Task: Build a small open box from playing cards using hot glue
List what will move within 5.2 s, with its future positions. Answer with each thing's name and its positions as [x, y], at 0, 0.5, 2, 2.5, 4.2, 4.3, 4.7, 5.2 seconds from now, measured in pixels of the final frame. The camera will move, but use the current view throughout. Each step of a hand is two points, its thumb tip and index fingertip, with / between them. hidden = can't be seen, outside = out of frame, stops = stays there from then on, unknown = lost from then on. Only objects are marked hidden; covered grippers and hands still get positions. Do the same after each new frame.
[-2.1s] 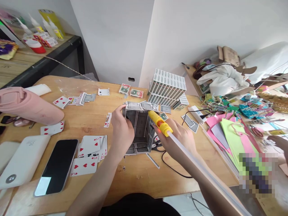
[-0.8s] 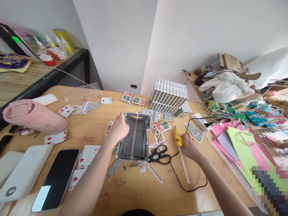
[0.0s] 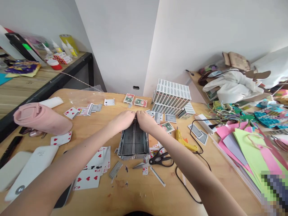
open box made of playing cards: [134, 139] [135, 138] [136, 139] [137, 139] [134, 131] [134, 131] [138, 133] [138, 133]
yellow hot glue gun: [182, 139] [182, 139] [182, 139] [182, 139] [182, 139] [182, 139] [180, 140] [175, 122]
left hand: [132, 119]/[134, 120] [132, 117]/[134, 120] [133, 114]/[134, 116] [133, 115]/[134, 117] [129, 116]/[136, 109] [131, 115]/[136, 115] [125, 119]/[127, 120] [119, 123]/[121, 123]
right hand: [140, 119]/[138, 118] [141, 118]/[139, 119] [141, 116]/[139, 115] [140, 115]/[140, 116] [184, 130]/[183, 128] [189, 141]/[187, 137] [187, 145]/[179, 137] [180, 132]/[181, 135]

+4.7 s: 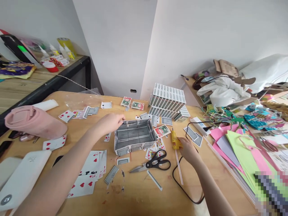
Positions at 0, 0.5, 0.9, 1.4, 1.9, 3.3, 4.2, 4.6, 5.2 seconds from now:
open box made of playing cards: [135, 136] [135, 136] [136, 145] [138, 149] [139, 150] [143, 147] [138, 151] stops
yellow hot glue gun: [176, 142] [182, 129] [144, 135] [145, 139] [145, 140] [164, 139] [145, 136] [143, 136] [146, 135]
left hand: [122, 122]/[124, 123] [116, 126]/[118, 126] [121, 132]/[124, 129] [123, 138]/[128, 134] [124, 140]/[128, 135] [125, 139]/[129, 135] [124, 138]/[129, 134] stops
right hand: [183, 147]/[175, 139] [176, 134]/[177, 137] [144, 138]/[151, 144] [141, 143]/[141, 146] [142, 144]/[147, 151] [175, 135]/[171, 138] [141, 142]/[140, 139] [138, 142]/[137, 139] [140, 142]/[137, 136]

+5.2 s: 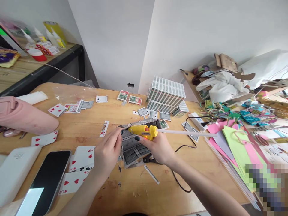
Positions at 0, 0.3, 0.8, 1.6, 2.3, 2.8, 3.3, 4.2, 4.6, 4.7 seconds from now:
open box made of playing cards: [135, 145] [135, 145] [135, 145] [136, 146] [138, 145] [140, 147] [141, 145] [140, 137] stops
yellow hot glue gun: [144, 131] [146, 131] [145, 128] [147, 130] [154, 130] [156, 132] [161, 133] [174, 138] [175, 135] [175, 132]
left hand: [119, 136]/[125, 128] [119, 135]/[124, 129] [119, 136]/[123, 130] [119, 137]/[124, 131] [119, 137]/[124, 131] [120, 140]/[126, 133] [119, 139]/[125, 131] [130, 128]/[136, 119] [130, 129]/[137, 122] [129, 127]/[137, 122]
right hand: [137, 137]/[135, 132] [140, 137]/[137, 132] [140, 136]/[137, 133] [142, 137]/[139, 133] [151, 135]/[151, 138] [154, 136]/[160, 138] [160, 137]/[166, 139] [179, 146]/[177, 139] [173, 135]/[171, 124] [162, 128]/[156, 118]

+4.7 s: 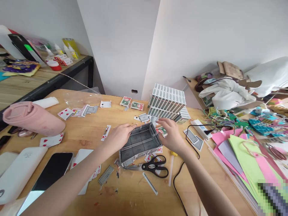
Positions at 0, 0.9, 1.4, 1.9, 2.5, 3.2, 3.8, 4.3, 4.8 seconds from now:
open box made of playing cards: [140, 144] [139, 145] [138, 144] [139, 144] [136, 143] [129, 132] [128, 134] [130, 140] [131, 149]
yellow hot glue gun: [174, 152] [174, 152] [174, 152] [174, 152] [174, 152] [174, 152] [175, 147] [186, 143] [147, 136]
left hand: [129, 132]/[137, 127] [129, 127]/[132, 128] [135, 126]/[136, 127] [139, 126]/[141, 128] [126, 127]/[128, 129] [114, 134]/[112, 138] [118, 114]/[123, 111] [122, 115]/[125, 116] [118, 125]/[124, 119]
right hand: [161, 134]/[156, 124] [142, 130]/[141, 128] [145, 128]/[143, 127] [148, 128]/[145, 128] [149, 128]/[146, 129] [145, 107]/[139, 107] [185, 161]/[179, 147] [183, 148]/[184, 145] [146, 141]/[147, 140]

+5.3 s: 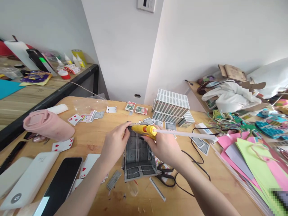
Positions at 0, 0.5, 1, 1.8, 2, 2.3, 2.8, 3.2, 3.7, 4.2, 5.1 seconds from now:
open box made of playing cards: [139, 154] [140, 155] [140, 156] [141, 156] [142, 156] [143, 156] [144, 157] stops
yellow hot glue gun: [145, 130] [145, 132] [146, 132] [150, 131] [152, 131] [159, 132] [161, 136] [162, 144] [168, 139] [158, 134] [159, 135]
left hand: [127, 129]/[132, 123] [129, 130]/[134, 124] [129, 131]/[135, 125] [130, 131]/[135, 124] [130, 131]/[135, 125] [130, 132]/[136, 125] [132, 133]/[137, 126] stops
right hand: [145, 136]/[147, 133] [145, 136]/[148, 136] [146, 136]/[150, 137] [150, 136]/[154, 136] [153, 135]/[157, 136] [160, 134]/[165, 138] [171, 137]/[169, 141] [175, 141]/[170, 143] [174, 143]/[170, 143] [160, 139]/[162, 142] [161, 138]/[164, 141]

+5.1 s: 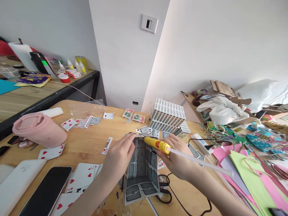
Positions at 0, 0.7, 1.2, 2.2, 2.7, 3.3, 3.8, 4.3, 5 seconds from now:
open box made of playing cards: [141, 170] [138, 161] [136, 158] [138, 161] [137, 161] [137, 161] [137, 161] [136, 162] [134, 152]
yellow hot glue gun: [158, 145] [177, 147] [178, 163] [178, 155] stops
left hand: [131, 142]/[137, 135] [126, 136]/[133, 133] [124, 134]/[130, 133] [126, 136]/[129, 136] [127, 135]/[127, 137] [126, 135]/[126, 137] [132, 135]/[131, 135] [134, 136]/[134, 136] [121, 136]/[123, 129]
right hand: [158, 148]/[161, 151] [178, 150]/[175, 147] [188, 174]/[181, 164] [140, 134]/[137, 136] [141, 135]/[138, 136] [140, 136]/[137, 136] [142, 136]/[137, 136] [141, 136]/[137, 136] [143, 139]/[143, 128]

